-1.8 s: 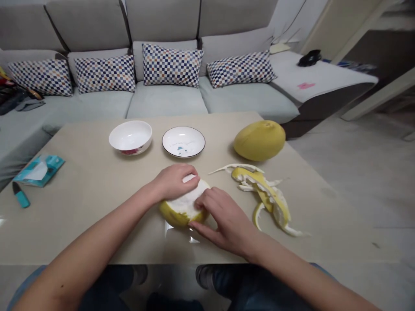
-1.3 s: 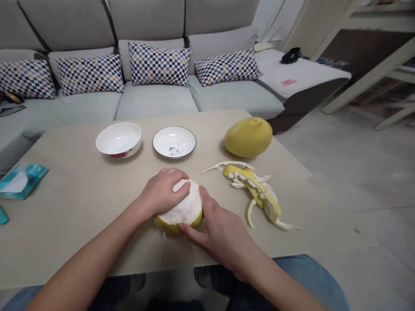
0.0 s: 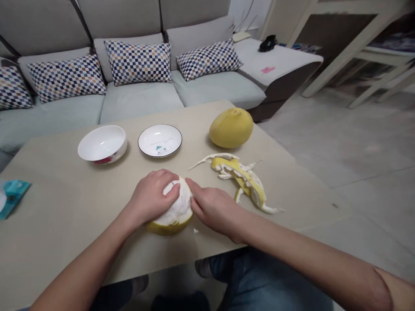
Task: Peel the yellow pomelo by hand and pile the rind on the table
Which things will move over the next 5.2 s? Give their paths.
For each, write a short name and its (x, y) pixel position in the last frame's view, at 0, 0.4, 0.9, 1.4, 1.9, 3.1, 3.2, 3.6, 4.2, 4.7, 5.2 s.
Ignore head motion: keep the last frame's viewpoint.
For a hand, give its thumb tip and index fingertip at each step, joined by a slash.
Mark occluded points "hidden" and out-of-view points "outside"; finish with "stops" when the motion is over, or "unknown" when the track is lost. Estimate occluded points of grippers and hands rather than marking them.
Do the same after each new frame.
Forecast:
partly peeled pomelo: (170, 207) (169, 208) (169, 209) (163, 214) (164, 215) (165, 212) (164, 213) (169, 211) (165, 216) stops
strip of pomelo rind: hidden hidden hidden hidden (199, 235) (213, 218) (215, 217) (189, 194) (195, 195) (191, 196) (188, 196)
left hand: (176, 183)/(179, 181) (173, 188)/(177, 183) (172, 194)/(176, 186) (157, 202)/(166, 193) (174, 220)/(167, 193) (173, 224)/(167, 195) (173, 226)/(167, 196) (180, 224)/(175, 196) (169, 233)/(166, 203) (164, 235)/(161, 204) (167, 236)/(167, 207)
right hand: (192, 197)/(186, 182) (187, 191)/(188, 190) (187, 189)/(187, 193) (183, 191)/(181, 193) (186, 208)/(181, 193) (187, 203)/(178, 201) (187, 204)/(178, 201) (185, 200)/(184, 199) (186, 199)/(174, 194) (187, 182)/(177, 181) (184, 202)/(178, 199)

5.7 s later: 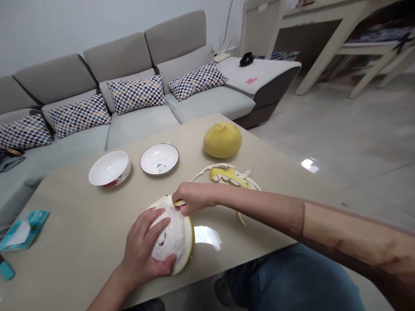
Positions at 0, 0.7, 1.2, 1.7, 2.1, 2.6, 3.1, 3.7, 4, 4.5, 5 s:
partly peeled pomelo: (169, 234) (165, 236) (164, 223) (171, 219) (172, 218) (173, 217) (176, 219) (180, 219) (178, 221) stops
strip of pomelo rind: (181, 204) (202, 207) (213, 182) hidden hidden hidden hidden hidden hidden hidden hidden
left hand: (171, 249)/(169, 220) (168, 255)/(164, 224) (157, 206)/(160, 195) (176, 187)/(177, 192) (176, 187)/(177, 193) (177, 188)/(178, 191) (177, 193)/(177, 190) (181, 197)/(180, 193) (177, 201)/(177, 193) (174, 202)/(175, 192) (171, 206)/(173, 194)
right hand: (181, 211)/(179, 213) (186, 201)/(180, 206) (207, 185)/(201, 181) (184, 221)/(184, 220) (190, 219)/(188, 219) (193, 218)/(189, 220) (193, 222)/(191, 214) (198, 220)/(194, 206) (193, 225)/(192, 201) (193, 223)/(187, 207) (192, 217)/(188, 207)

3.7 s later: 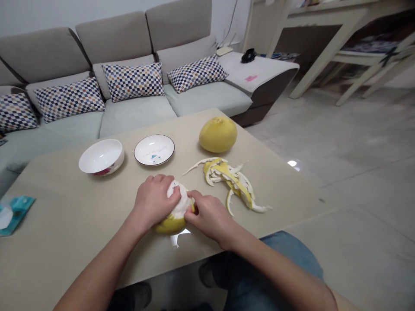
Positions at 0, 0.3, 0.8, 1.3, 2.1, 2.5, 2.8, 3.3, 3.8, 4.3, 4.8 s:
partly peeled pomelo: (172, 208) (170, 210) (169, 209) (167, 209) (158, 215) (162, 212) (160, 215) (160, 217) (161, 214) (163, 217) (159, 215)
strip of pomelo rind: hidden hidden (192, 209) (188, 210) (185, 211) (181, 197) (193, 203) (181, 200) (178, 197) stops
left hand: (175, 186)/(174, 183) (170, 190)/(171, 183) (168, 191)/(169, 182) (165, 195)/(167, 183) (152, 212)/(156, 195) (158, 207)/(161, 191) (154, 215)/(158, 197) (159, 222)/(159, 200) (163, 218)/(161, 196) (163, 224)/(165, 200) (158, 226)/(158, 201)
right hand: (190, 209)/(187, 196) (185, 213)/(185, 191) (185, 212)/(180, 197) (185, 206)/(181, 197) (179, 207)/(176, 200) (178, 199)/(177, 197) (188, 207)/(179, 201) (178, 204)/(178, 204) (176, 197)/(178, 199) (178, 201)/(172, 196) unknown

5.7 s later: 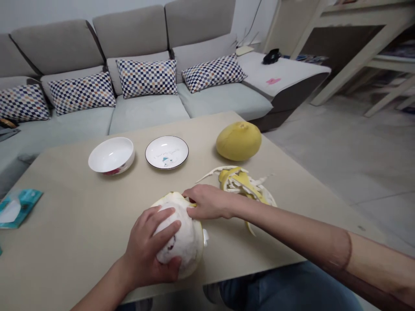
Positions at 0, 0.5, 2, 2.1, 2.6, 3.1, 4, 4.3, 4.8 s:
partly peeled pomelo: (176, 235) (177, 235) (176, 246) (176, 246) (179, 246) (177, 246) (162, 228) (161, 225) (160, 222)
strip of pomelo rind: (191, 203) (196, 202) (201, 213) (196, 213) (191, 199) (195, 207) (227, 180) (240, 203) (240, 203)
left hand: (178, 252)/(181, 224) (179, 253)/(183, 224) (180, 261)/(187, 229) (182, 257)/(188, 225) (185, 258)/(190, 229) (185, 261)/(189, 232) (154, 216)/(160, 201) (153, 204)/(159, 194) (153, 192)/(161, 190)
right hand: (190, 210)/(190, 207) (189, 207)/(188, 206) (201, 225)/(195, 209) (197, 222)/(195, 209) (183, 190)/(184, 205) (192, 217)/(201, 222) (229, 179)/(223, 177) (192, 212)/(182, 206) (173, 219)/(178, 217)

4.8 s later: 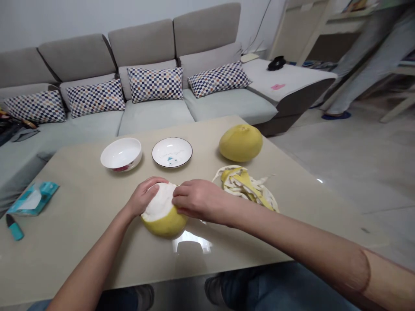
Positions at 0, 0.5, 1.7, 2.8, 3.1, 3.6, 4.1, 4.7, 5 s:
partly peeled pomelo: (165, 211) (164, 206) (170, 208) (173, 213) (172, 212) (173, 213) (177, 213) (180, 210) (182, 206)
left hand: (160, 185)/(167, 184) (165, 177)/(173, 179) (166, 189)/(173, 186) (166, 194)/(170, 187) (166, 196)/(171, 188) (167, 197)/(172, 189) (168, 199)/(175, 192) (186, 209)/(180, 188) (190, 213)/(188, 192)
right hand: (177, 208)/(181, 207) (176, 212)/(178, 209) (161, 232)/(155, 232) (183, 225)/(191, 198) (189, 221)/(189, 193) (190, 224)/(190, 198) (200, 223)/(194, 199) (200, 215)/(192, 194) (203, 209)/(195, 200)

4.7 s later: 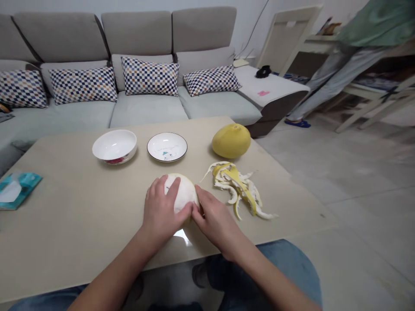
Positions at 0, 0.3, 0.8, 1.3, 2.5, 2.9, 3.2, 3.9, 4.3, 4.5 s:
strip of pomelo rind: hidden hidden (198, 199) (194, 202) (196, 192) (205, 213) (202, 204) (202, 206) (203, 211) (202, 213)
left hand: (184, 199)/(179, 179) (187, 203)/(186, 183) (177, 211)/(176, 184) (178, 214)/(178, 188) (169, 217)/(173, 187) (182, 215)/(181, 191) (180, 207)/(180, 187) (171, 222)/(182, 197) (168, 224)/(180, 202) (167, 220)/(179, 199)
right hand: (197, 204)/(190, 185) (199, 199)/(191, 191) (195, 199)/(185, 185) (192, 201)/(184, 191) (194, 196)/(185, 185) (189, 194)/(183, 189) (187, 183)/(183, 184) (186, 185)/(183, 188) (183, 184)/(182, 188) (186, 187)/(183, 190)

